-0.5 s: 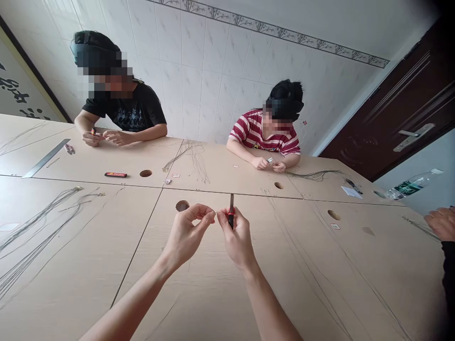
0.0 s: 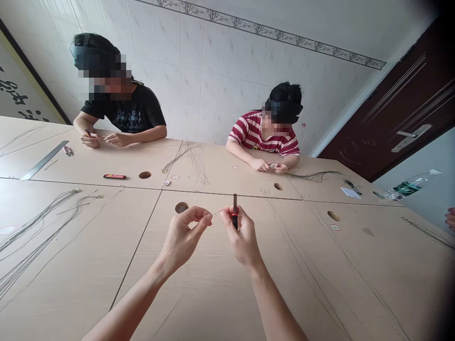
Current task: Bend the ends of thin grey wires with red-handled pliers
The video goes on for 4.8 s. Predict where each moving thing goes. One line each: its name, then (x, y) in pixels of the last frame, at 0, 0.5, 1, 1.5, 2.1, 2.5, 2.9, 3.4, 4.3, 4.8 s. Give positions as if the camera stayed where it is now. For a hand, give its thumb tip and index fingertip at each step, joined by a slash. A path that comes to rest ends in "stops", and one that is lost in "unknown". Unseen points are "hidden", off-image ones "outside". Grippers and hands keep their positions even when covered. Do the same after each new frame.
red-handled pliers: (235, 212) (233, 217) (236, 217) (233, 220) (235, 218) (235, 218) (236, 216) (233, 215) (302, 283) hidden
thin grey wire: (187, 279) (190, 278) (192, 273) (190, 281) (190, 282) (189, 286) (186, 296) (187, 287) (317, 281) (347, 292)
left hand: (212, 214)/(210, 224) (214, 216)/(214, 225) (212, 213)/(216, 217) (212, 221)/(216, 232) (217, 215)/(218, 224) (222, 217)/(223, 226) (223, 219)/(225, 226) (219, 216)/(220, 222) (245, 198)/(242, 204) (267, 189)/(264, 191)
right hand: (223, 212)/(223, 220) (221, 216)/(220, 223) (224, 216)/(226, 226) (220, 221)/(223, 229) (223, 218)/(221, 224) (223, 218)/(221, 224) (224, 214)/(225, 225) (222, 216)/(225, 226) (290, 270)/(291, 283) outside

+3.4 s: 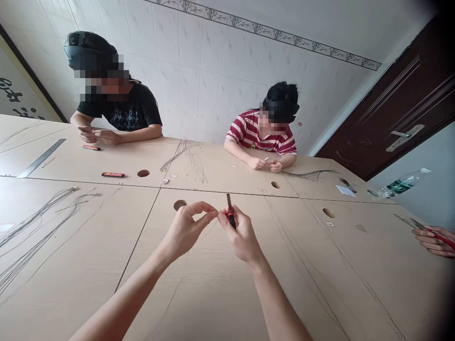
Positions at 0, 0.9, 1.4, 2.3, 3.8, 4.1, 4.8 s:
red-handled pliers: (230, 211) (295, 275) hidden hidden hidden hidden (278, 272)
thin grey wire: (184, 272) (289, 259) (327, 281) (308, 257) (281, 245) stops
left hand: (217, 211)/(217, 218) (241, 194)/(239, 201) (264, 187)/(261, 189) (258, 186)/(255, 183) (228, 249)/(232, 252) unknown
right hand: (220, 212)/(222, 222) (284, 263)/(285, 276) outside/(442, 282) (443, 233)/(442, 231) (340, 274)/(345, 266) unknown

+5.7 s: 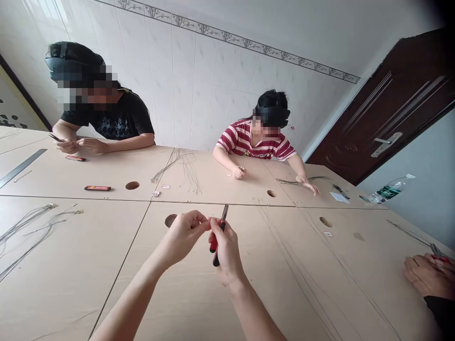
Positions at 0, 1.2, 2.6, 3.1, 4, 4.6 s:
thin grey wire: (117, 301) (171, 272) (156, 287) (159, 286) (156, 289) (153, 291)
left hand: (212, 222)/(205, 234) (207, 227)/(205, 228) (205, 223)/(203, 236) (207, 226)/(203, 239) (200, 236)/(196, 247) (201, 232)/(197, 244)
right hand: (212, 219)/(208, 228) (212, 235)/(215, 244) (213, 234)/(212, 237) (211, 234)/(215, 243) (208, 239)/(212, 248) (212, 236)/(217, 244)

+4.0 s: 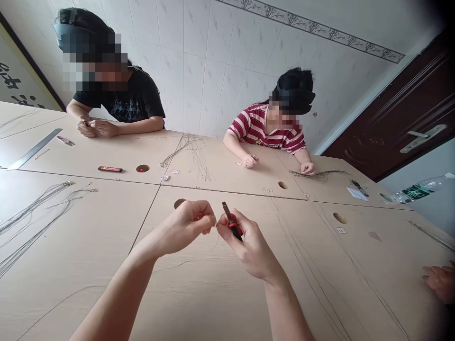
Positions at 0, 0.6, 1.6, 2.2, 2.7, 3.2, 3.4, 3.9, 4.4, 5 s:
thin grey wire: (165, 268) (162, 270) (148, 277) (150, 277) (150, 276) (163, 266) (164, 264) (162, 266) stops
left hand: (209, 222)/(206, 232) (211, 217)/(207, 229) (218, 214)/(216, 225) (217, 216)/(216, 226) (215, 218)/(215, 227) (214, 219)/(214, 228) (214, 221)/(213, 229) (214, 222)/(209, 232) (211, 218)/(208, 227) (214, 218)/(212, 229)

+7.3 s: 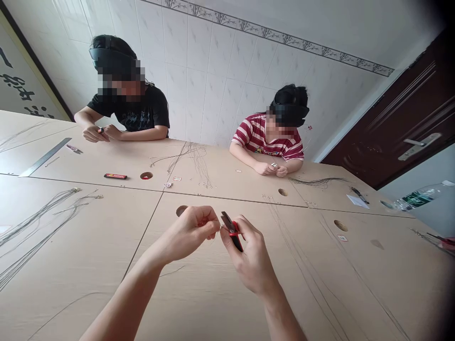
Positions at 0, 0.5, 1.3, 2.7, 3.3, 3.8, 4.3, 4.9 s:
red-handled pliers: (232, 231) (232, 232) (235, 232) (236, 233) (239, 229) (249, 225) (247, 229) (244, 229)
thin grey wire: (164, 275) (164, 274) (164, 276) (133, 283) (133, 283) (127, 287) (117, 292) (115, 293)
left hand: (216, 226)/(211, 236) (215, 228)/(212, 237) (214, 226)/(212, 237) (219, 216)/(221, 226) (216, 223)/(222, 231) (208, 224)/(219, 227) (220, 225)/(224, 233) (223, 220)/(218, 232)
right hand: (225, 230)/(230, 241) (226, 231)/(227, 241) (227, 230)/(229, 239) (227, 231)/(221, 217) (227, 226)/(226, 231) (234, 221)/(230, 225) (233, 225)/(229, 229) (229, 225)/(227, 229)

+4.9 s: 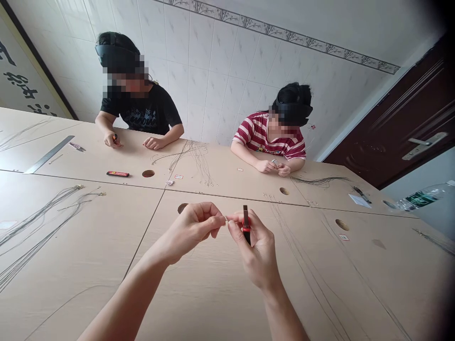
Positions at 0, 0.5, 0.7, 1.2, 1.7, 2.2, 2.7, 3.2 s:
right hand: (231, 222)/(228, 226) (232, 223)/(234, 233) stops

